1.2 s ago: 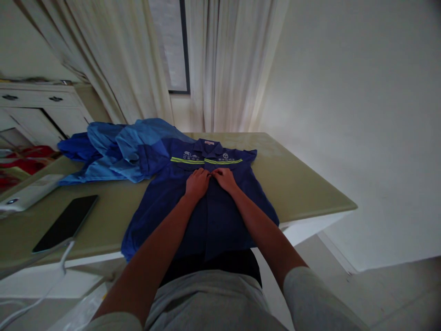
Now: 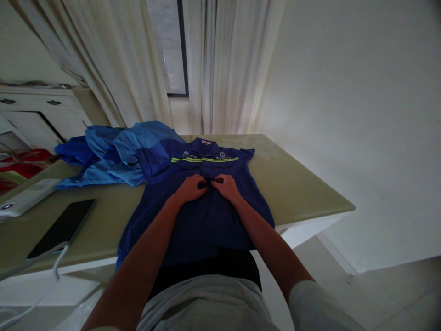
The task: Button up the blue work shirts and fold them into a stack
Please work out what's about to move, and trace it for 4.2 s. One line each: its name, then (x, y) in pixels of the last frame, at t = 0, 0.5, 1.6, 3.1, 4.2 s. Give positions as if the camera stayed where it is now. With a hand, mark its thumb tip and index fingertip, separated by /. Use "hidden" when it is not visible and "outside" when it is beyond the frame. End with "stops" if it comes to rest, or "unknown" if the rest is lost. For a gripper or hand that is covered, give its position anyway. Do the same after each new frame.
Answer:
right hand: (212, 182)/(213, 181) (210, 186)/(212, 187) (213, 183)/(212, 185) (210, 189)/(210, 188) (210, 191)/(211, 191)

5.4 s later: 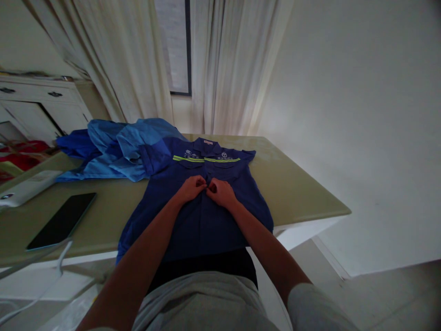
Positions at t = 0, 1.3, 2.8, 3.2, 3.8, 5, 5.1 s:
navy work shirt with yellow stripe: (204, 197) (203, 197) (205, 189) (205, 180) stops
left hand: (206, 186)/(205, 185) (209, 188)/(210, 183) (206, 178)/(206, 173) (205, 170)/(204, 164) (200, 174)/(202, 170) (208, 193)/(208, 192) (209, 192)/(208, 193)
right hand: (208, 190)/(209, 190) (211, 182)/(212, 184) (212, 182)/(209, 173) (207, 180)/(209, 174) (205, 184)/(211, 177) (207, 200)/(211, 188) (208, 199)/(211, 188)

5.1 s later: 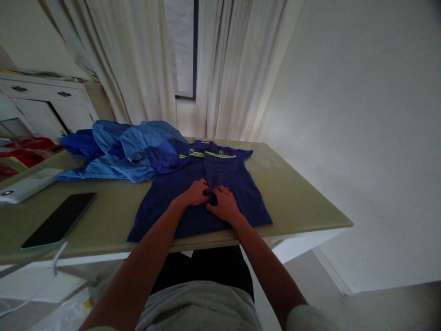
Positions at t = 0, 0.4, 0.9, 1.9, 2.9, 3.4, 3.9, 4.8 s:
navy work shirt with yellow stripe: (206, 184) (205, 184) (205, 185) (206, 185) (204, 186) (205, 185) (213, 202) (207, 200)
left hand: (208, 197)/(207, 197) (211, 196)/(210, 197) (209, 198)/(211, 198) (213, 193)/(212, 192) (213, 197)/(215, 194) (216, 194)/(215, 195) (177, 221)/(176, 203) (165, 157)/(163, 155)
right hand: (206, 204)/(210, 192) (216, 198)/(213, 195) (215, 195)/(215, 195) (214, 196)/(215, 196) (215, 192)/(216, 194) (222, 189)/(220, 186) (248, 243)/(250, 219) (204, 178)/(207, 169)

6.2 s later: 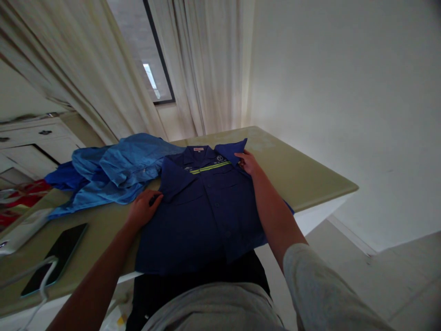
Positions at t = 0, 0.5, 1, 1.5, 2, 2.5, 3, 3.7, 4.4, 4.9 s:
left hand: (161, 196)/(162, 195) (159, 196)/(159, 197) (158, 196)/(159, 196) (158, 196)/(159, 196) (159, 192)/(159, 197) (184, 172)/(182, 165) (186, 163)/(185, 159) (189, 164)/(193, 162) (178, 177)/(186, 167) (163, 178)/(167, 178)
right hand: (234, 154)/(238, 152) (238, 152)/(240, 149) (242, 148)/(244, 146) (227, 172)/(229, 167) (220, 166)/(221, 165) (219, 162)/(226, 154) (219, 159)/(225, 152) (220, 156)/(221, 144) (228, 156)/(222, 156) (236, 159)/(235, 160)

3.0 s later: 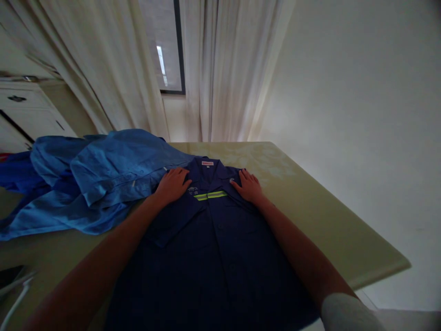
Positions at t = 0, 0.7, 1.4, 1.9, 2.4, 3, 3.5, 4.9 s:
navy work shirt with yellow stripe: (210, 234) (208, 231) (212, 238) (212, 245) (213, 247) (208, 240) (202, 246) hidden
left hand: (190, 180)/(189, 173) (196, 188)/(202, 185) (177, 198)/(190, 186) (157, 197)/(163, 196) (163, 194)/(162, 199) (155, 170)/(152, 166) (166, 194)/(172, 184) outside/(107, 311)
right hand: (231, 181)/(238, 171) (235, 179)/(238, 163) (243, 180)/(235, 177) (251, 184)/(250, 184) (246, 184)/(247, 177) (245, 159)/(248, 157) (219, 187)/(215, 178) (361, 291)/(350, 279)

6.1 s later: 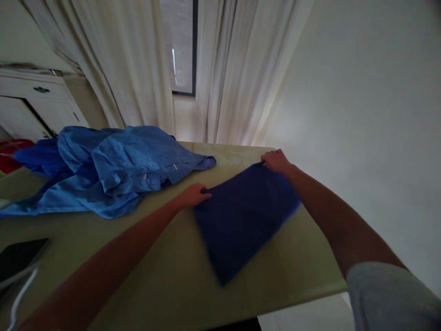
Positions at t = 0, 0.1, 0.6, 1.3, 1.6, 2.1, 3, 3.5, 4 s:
navy work shirt with yellow stripe: (245, 213) (262, 206) (261, 195) (264, 199) (275, 190) (288, 177) stops
light blue work shirt with yellow stripe: (141, 160) (141, 160) (141, 160) (141, 160) (141, 160) (139, 161) (183, 203) (202, 212) (207, 211)
left hand: (212, 198)/(207, 200) (229, 204)/(223, 208) (234, 218)/(228, 222) (245, 245)/(233, 252) (238, 228)/(228, 240) (174, 176)/(175, 174) (171, 186)/(175, 183) (210, 215)/(218, 214) (165, 189)/(156, 184)
right hand: (262, 170)/(261, 166) (260, 162)/(259, 157) (230, 232)/(234, 205) (229, 213)/(236, 195) (254, 195)/(250, 184) (247, 189)/(242, 185) (218, 242)/(216, 243) (231, 198)/(227, 187) (257, 179)/(257, 175)

